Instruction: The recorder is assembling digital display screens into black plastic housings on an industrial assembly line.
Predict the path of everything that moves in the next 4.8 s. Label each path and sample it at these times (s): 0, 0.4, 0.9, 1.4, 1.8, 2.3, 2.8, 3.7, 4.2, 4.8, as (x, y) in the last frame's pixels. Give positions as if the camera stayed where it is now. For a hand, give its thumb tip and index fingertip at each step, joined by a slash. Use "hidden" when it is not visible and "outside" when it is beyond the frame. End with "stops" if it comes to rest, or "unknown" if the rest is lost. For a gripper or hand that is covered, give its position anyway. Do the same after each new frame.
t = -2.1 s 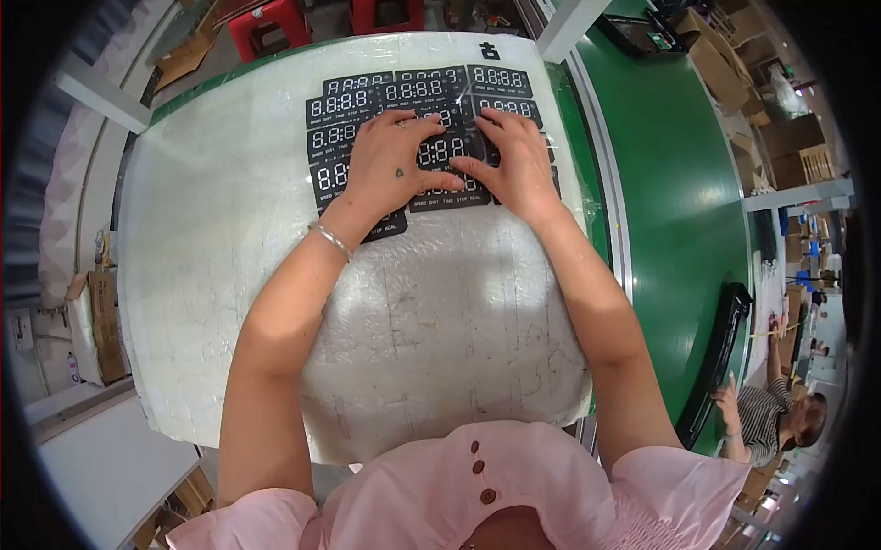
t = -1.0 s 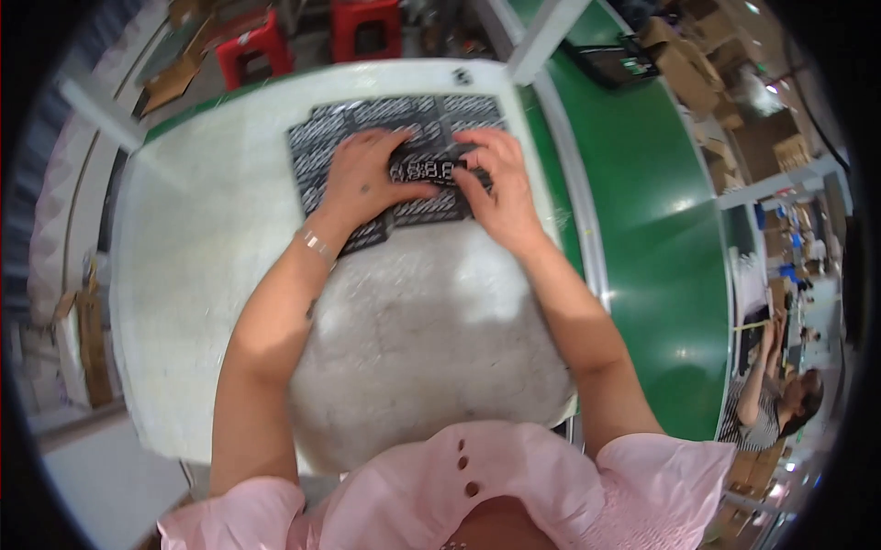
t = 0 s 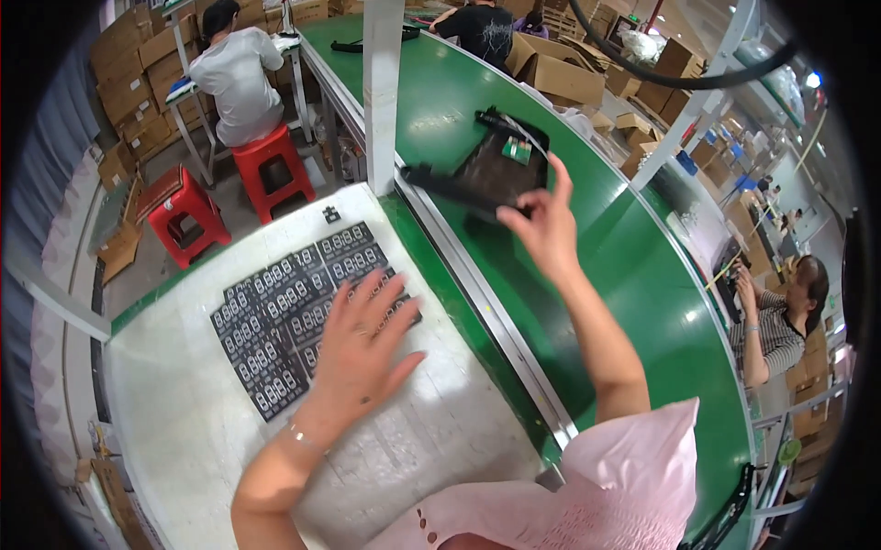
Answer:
black digit display sticker: (531, 140) (727, 231) (452, 302) (531, 307) (403, 444) (397, 470) (396, 469) (398, 471) (398, 472) (394, 483)
black plastic console housing: (489, 172) (372, 330) (366, 476) (359, 480) (359, 480) (353, 486) (348, 488) (345, 495) (346, 496) (353, 496)
left hand: (415, 354)/(417, 303) (239, 482)/(182, 438) (262, 523)/(216, 505) (487, 466)/(454, 434) (439, 549)/(429, 536) (403, 528)/(336, 482) (401, 527)/(336, 485) (406, 531)/(326, 488) (406, 531)/(342, 496) (403, 531)/(350, 495)
right hand: (504, 214)/(553, 160) (696, 297)/(716, 263) (463, 357)/(481, 309) (558, 327)/(554, 311) (442, 441)/(427, 414) (425, 458)/(407, 441) (423, 458)/(407, 441) (423, 460)/(406, 440) (423, 462)/(406, 443) (420, 462)/(409, 448)

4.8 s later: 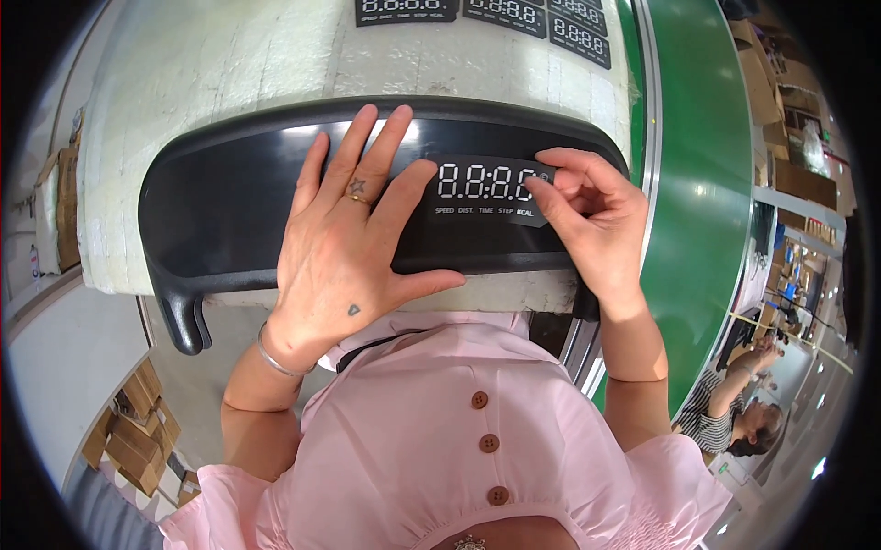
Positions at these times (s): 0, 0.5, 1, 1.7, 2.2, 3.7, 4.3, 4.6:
black plastic console housing: (385, 190) (389, 199) (391, 201) (394, 199) (397, 197) (722, 231) stops
left hand: (442, 271)/(417, 171) (432, 275)/(418, 176) (443, 280)/(415, 175) (429, 284)/(427, 220) (412, 282)/(411, 235) outside outside outside
right hand: (533, 187)/(538, 160) (523, 181)/(541, 161) (526, 179)/(546, 163) (537, 190)/(577, 127) (440, 140)/(443, 90) (649, 65)/(662, 51) outside outside

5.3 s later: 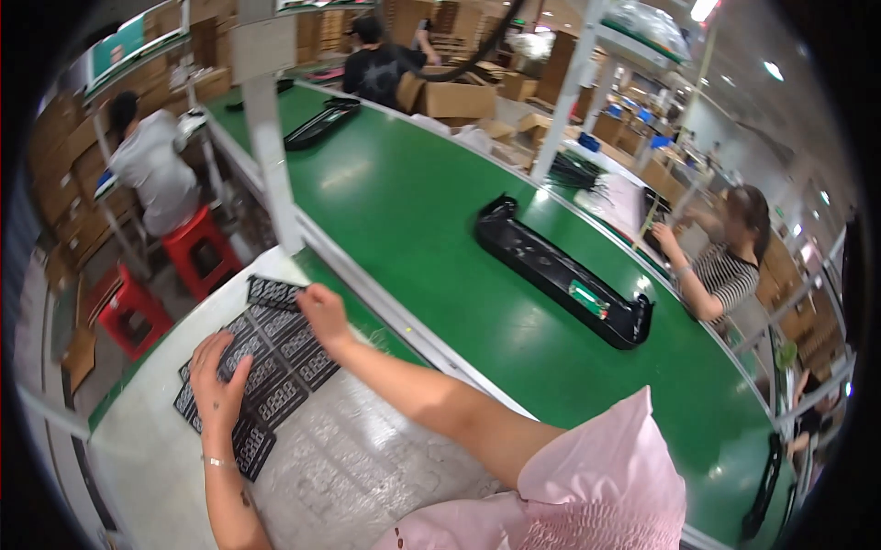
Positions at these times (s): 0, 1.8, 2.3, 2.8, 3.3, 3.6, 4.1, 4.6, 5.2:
black digit display sticker: (277, 293) (261, 311) stops
left hand: (249, 364)/(230, 339) (426, 545)/(427, 510) (425, 536)/(445, 523) (424, 531)/(450, 519) outside/(458, 536) (435, 537)/(462, 513) outside/(470, 521) outside/(474, 519) (441, 505)/(458, 499)
right hand: (297, 294)/(303, 303) (281, 307)/(286, 309) (277, 309)/(285, 310) (277, 307)/(285, 309) (277, 309)/(285, 310) (280, 308)/(288, 310) (278, 309)/(286, 312) stops

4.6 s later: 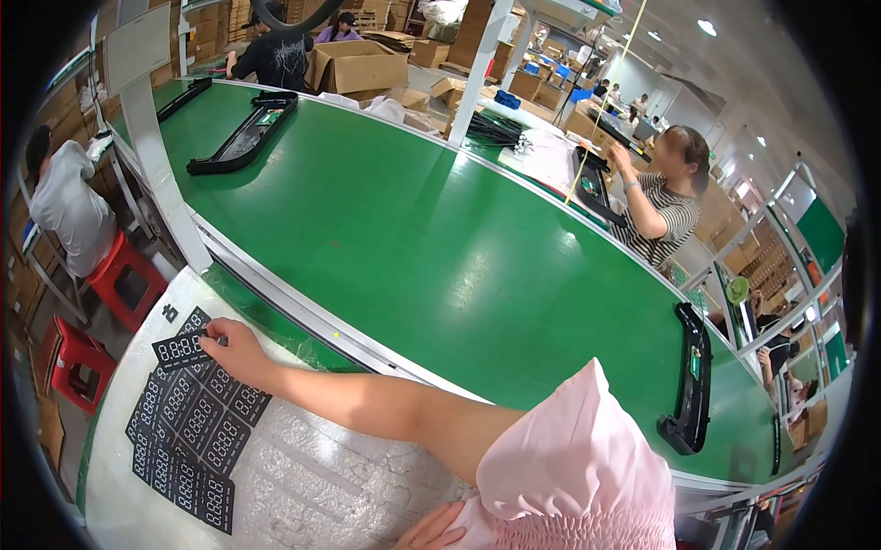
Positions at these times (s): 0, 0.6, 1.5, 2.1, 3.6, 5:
black digit display sticker: (184, 348) (182, 350) (182, 351) (182, 349) (282, 143) (304, 346)
black plastic console housing: (246, 133) (246, 133) (246, 133) (246, 133) (246, 133) outside
left hand: outside/(463, 524) (425, 518)/(439, 505) outside/(441, 510) outside/(445, 514) (435, 540)/(448, 505) outside
right hand: (201, 340)/(209, 339) (201, 346)/(206, 340) (201, 347)/(206, 341) (201, 346)/(207, 341) (275, 172)/(287, 161) (346, 390)/(337, 340)

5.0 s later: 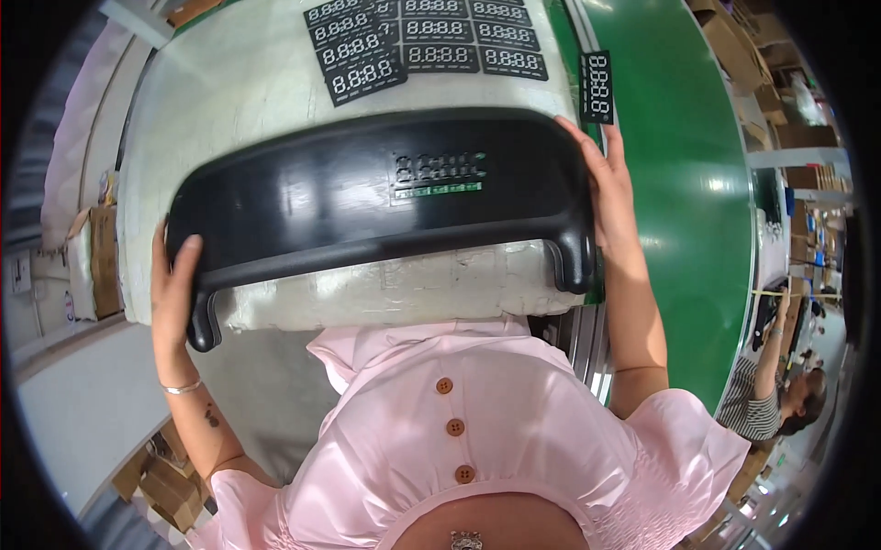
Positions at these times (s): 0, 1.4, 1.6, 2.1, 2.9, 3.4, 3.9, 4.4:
black digit display sticker: (596, 87) (465, 148) (444, 166) (445, 174) (445, 175) stops
black plastic console housing: (379, 195) (334, 206) (332, 208) (331, 211) hidden hidden (329, 206) (332, 204)
left hand: (191, 237)/(173, 214) (432, 295)/(420, 243) (399, 242)/(363, 142) (405, 245)/(360, 136) unknown
right hand: (593, 138)/(606, 117) (513, 147)/(511, 117) (490, 161)/(486, 131) (487, 168)/(482, 138) (485, 170)/(482, 138) (486, 172)/(482, 141) stops

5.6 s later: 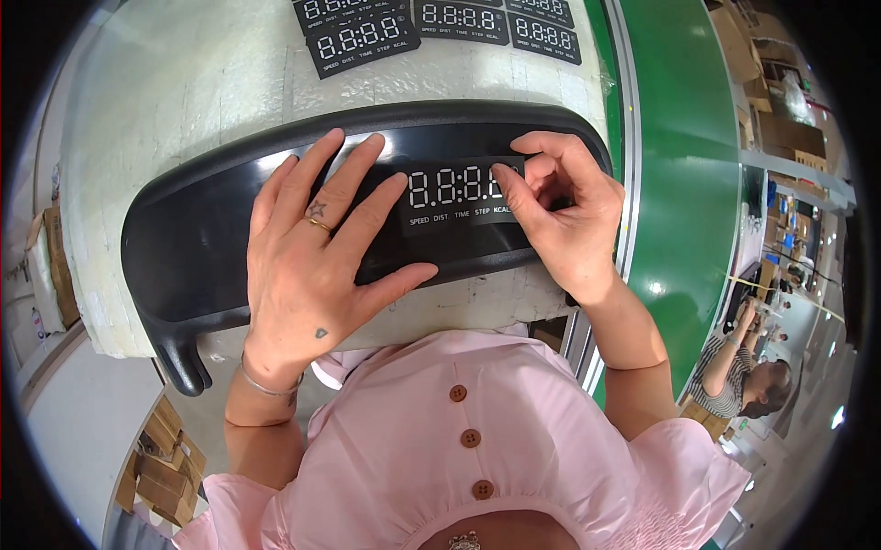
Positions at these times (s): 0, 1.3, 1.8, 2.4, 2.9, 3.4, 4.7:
black digit display sticker: (461, 194) (461, 189) (621, 264) hidden hidden hidden hidden
black plastic console housing: (365, 206) (379, 209) (454, 300) (722, 202) stops
left hand: (404, 268)/(389, 183) (388, 299)/(399, 245) (432, 415)/(427, 422) outside outside outside outside
right hand: (503, 172)/(518, 151) (483, 230)/(482, 92) (669, 201)/(657, 135) (714, 219)/(728, 221) outside outside outside

